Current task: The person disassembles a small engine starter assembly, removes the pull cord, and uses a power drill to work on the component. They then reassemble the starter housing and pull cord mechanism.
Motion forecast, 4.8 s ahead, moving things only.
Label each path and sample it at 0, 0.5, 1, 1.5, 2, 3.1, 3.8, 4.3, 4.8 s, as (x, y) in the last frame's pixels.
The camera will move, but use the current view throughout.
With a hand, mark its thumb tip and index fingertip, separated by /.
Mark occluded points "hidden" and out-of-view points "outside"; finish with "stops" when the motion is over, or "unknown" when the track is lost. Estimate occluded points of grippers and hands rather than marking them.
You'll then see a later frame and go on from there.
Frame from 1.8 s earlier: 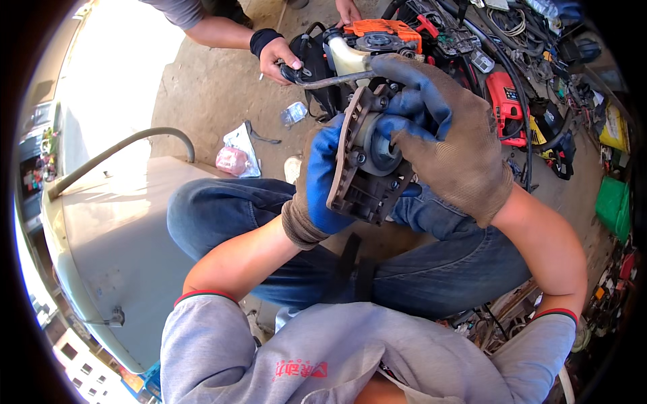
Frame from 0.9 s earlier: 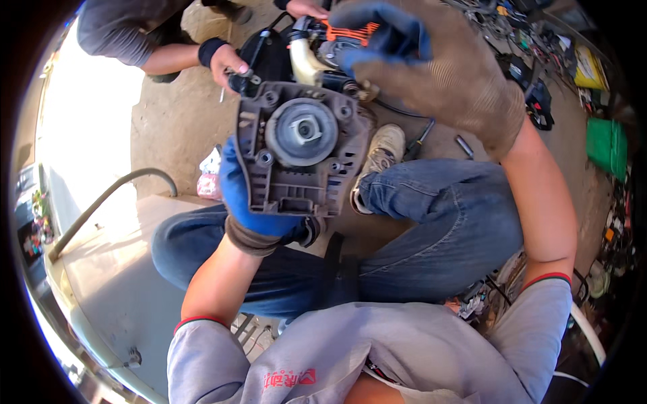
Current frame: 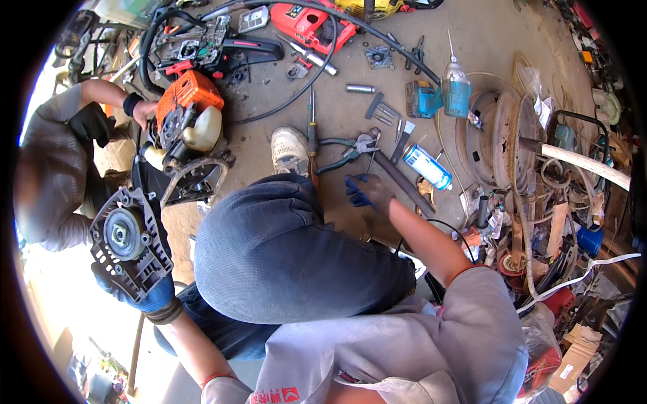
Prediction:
grey recoil starter housing with pull cord: (129, 242) (133, 256) (152, 267) (150, 286) (139, 291) (156, 264) (136, 285) (143, 274) (139, 278)
green-handled needle-nose pliers: (416, 55) (416, 55) (435, 57) (376, 70) (111, 233) (137, 293) (141, 206) (198, 303) (241, 63)
left hand: (98, 271)/(107, 228) (149, 255)/(108, 254) (122, 292)/(124, 254) (123, 314)/(123, 276) (122, 309)/(110, 277) (136, 287)/(138, 254) (120, 308)/(112, 277) (126, 293)/(124, 266) (123, 300)/(121, 271)
right hand: (347, 174)/(348, 187) (362, 82)/(373, 82) (416, 70)/(428, 68) (413, 74)/(400, 77) (156, 222)/(129, 206) (202, 253)/(186, 237) (177, 178)/(154, 176) (196, 278)/(165, 272) (269, 27)/(231, 47)

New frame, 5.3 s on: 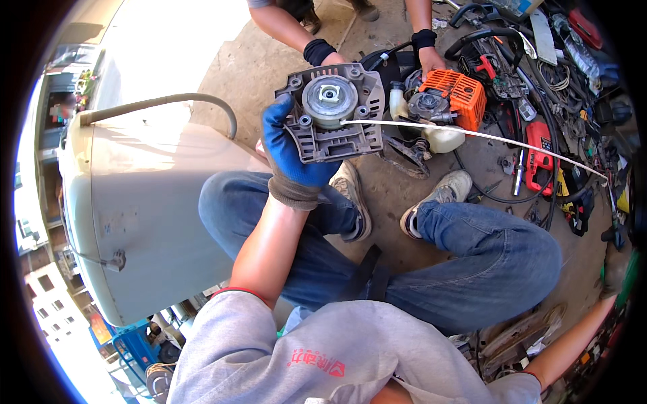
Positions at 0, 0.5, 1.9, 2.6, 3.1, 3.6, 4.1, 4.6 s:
grey recoil starter housing with pull cord: (332, 112) (346, 120) (359, 136) (358, 135) (368, 134) (382, 145) (392, 144) (383, 143)
green-handled needle-nose pliers: (615, 222) (608, 217) (487, 122) (475, 157) (477, 155) (457, 162) (465, 151) (480, 152)
left hand: (277, 100)/(307, 77) (284, 113)/(320, 85) (320, 142)/(338, 70) (302, 107)/(346, 79) (316, 93)/(358, 85) (345, 103)/(378, 98) (355, 99)/(386, 101) (337, 100)/(382, 98)
right hand: (615, 240)/(615, 228) (607, 234)/(608, 221) (534, 164)/(530, 131) (520, 191)/(518, 175) (521, 189)/(516, 166) (505, 187)/(502, 173) (514, 180)/(509, 153) (527, 176)/(522, 151)

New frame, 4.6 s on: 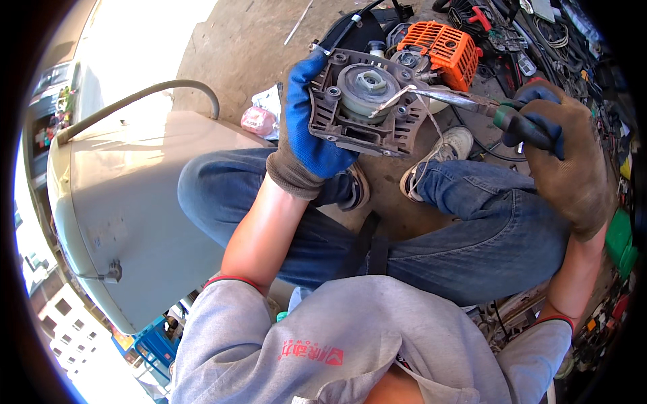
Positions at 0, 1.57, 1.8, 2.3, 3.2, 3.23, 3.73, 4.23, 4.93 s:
grey recoil starter housing with pull cord: (368, 102) (351, 50) (430, 45) (467, 137) (451, 159) (450, 159) (443, 156) (459, 146) (462, 150)
green-handled needle-nose pliers: (487, 107) (514, 244) (470, 247) (467, 239) (460, 225) stops
yellow and black screwdriver: hidden (478, 155) (478, 155) (478, 155) (478, 155) (478, 155) (485, 165) (502, 178) (495, 153)
left hand: (307, 59)/(362, 49) (360, 78)/(340, 14) (423, 31)/outside (467, 119)/(476, 119) (442, 140)/(451, 145) (442, 140)/(451, 146) (437, 140)/(446, 143) (457, 154)/(456, 128) (457, 157)/(454, 129)
right hand: (540, 136)/(534, 107) (501, 250)/(499, 245) (457, 244)/(459, 244) (455, 197)/(443, 203) (462, 158)/(464, 166) (464, 160)/(465, 168) (466, 171)/(474, 182) (500, 205)/(504, 204) (494, 182)/(498, 171)

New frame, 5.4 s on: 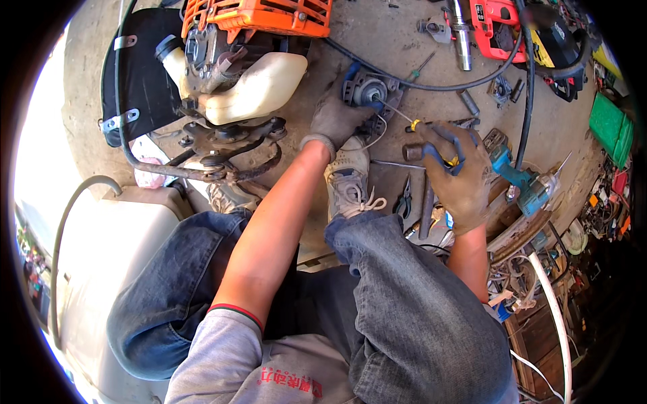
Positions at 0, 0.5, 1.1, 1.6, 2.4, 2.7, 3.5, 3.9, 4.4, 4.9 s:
yellow and black screwdriver: (416, 125) (419, 122) (415, 120) (417, 126) (419, 120) (417, 117) (416, 87) (427, 65) (442, 60) (454, 60)
left hand: (373, 111)/(352, 67) (376, 108)/(357, 68) (377, 107)/(355, 69) (376, 105)/(358, 65) (377, 107)/(361, 67) (378, 107)/(359, 68) (367, 122)/(346, 91) (366, 119)/(350, 75) stops
right hand: (431, 149)/(439, 126) (427, 123)/(424, 133) (428, 129)/(442, 122) (425, 124)/(427, 128) (427, 131)/(432, 132) (429, 123)/(435, 120) (430, 115)/(427, 129) (431, 136)/(434, 133) (447, 128)/(448, 138) (449, 140)/(450, 134)

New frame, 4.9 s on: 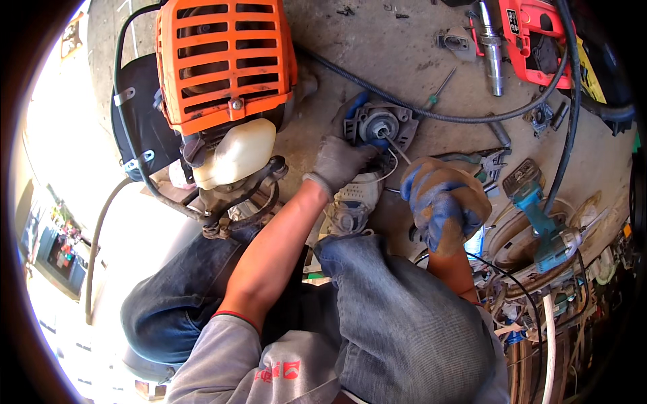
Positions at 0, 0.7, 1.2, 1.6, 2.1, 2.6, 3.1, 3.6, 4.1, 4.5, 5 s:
grey recoil starter housing with pull cord: (381, 128) (442, 132) hidden hidden hidden hidden hidden hidden hidden hidden hidden
yellow and black screwdriver: (411, 165) (480, 186) hidden hidden hidden hidden hidden hidden hidden hidden hidden
left hand: (379, 150)/(362, 97) (425, 156)/(425, 84) unknown
right hand: (428, 220)/(437, 207) (487, 209)/(488, 195) unknown

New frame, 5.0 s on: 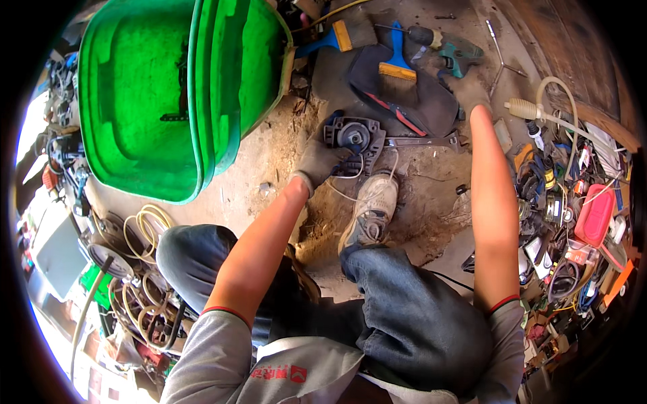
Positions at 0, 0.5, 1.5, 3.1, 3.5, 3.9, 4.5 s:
grey recoil starter housing with pull cord: (354, 140) (360, 132) (362, 128) (367, 125) (368, 127) (366, 124) (356, 132)
green cordless drill: (453, 50) (512, 138) (423, 177) (362, 173) (374, 159) (377, 171) (373, 170)
left hand: (350, 153)/(342, 116) (352, 147)/(328, 110) (359, 142)/(330, 104) (370, 139)/(340, 101) (362, 139)/(341, 100) (365, 140)/(341, 99) (355, 151)/(327, 133)
right hand: (450, 74)/(470, 70) (510, 164)/(508, 138) (428, 199)/(437, 176) (391, 199)/(395, 132) (399, 196)/(396, 138) (400, 197)/(395, 143) (378, 196)/(386, 131)

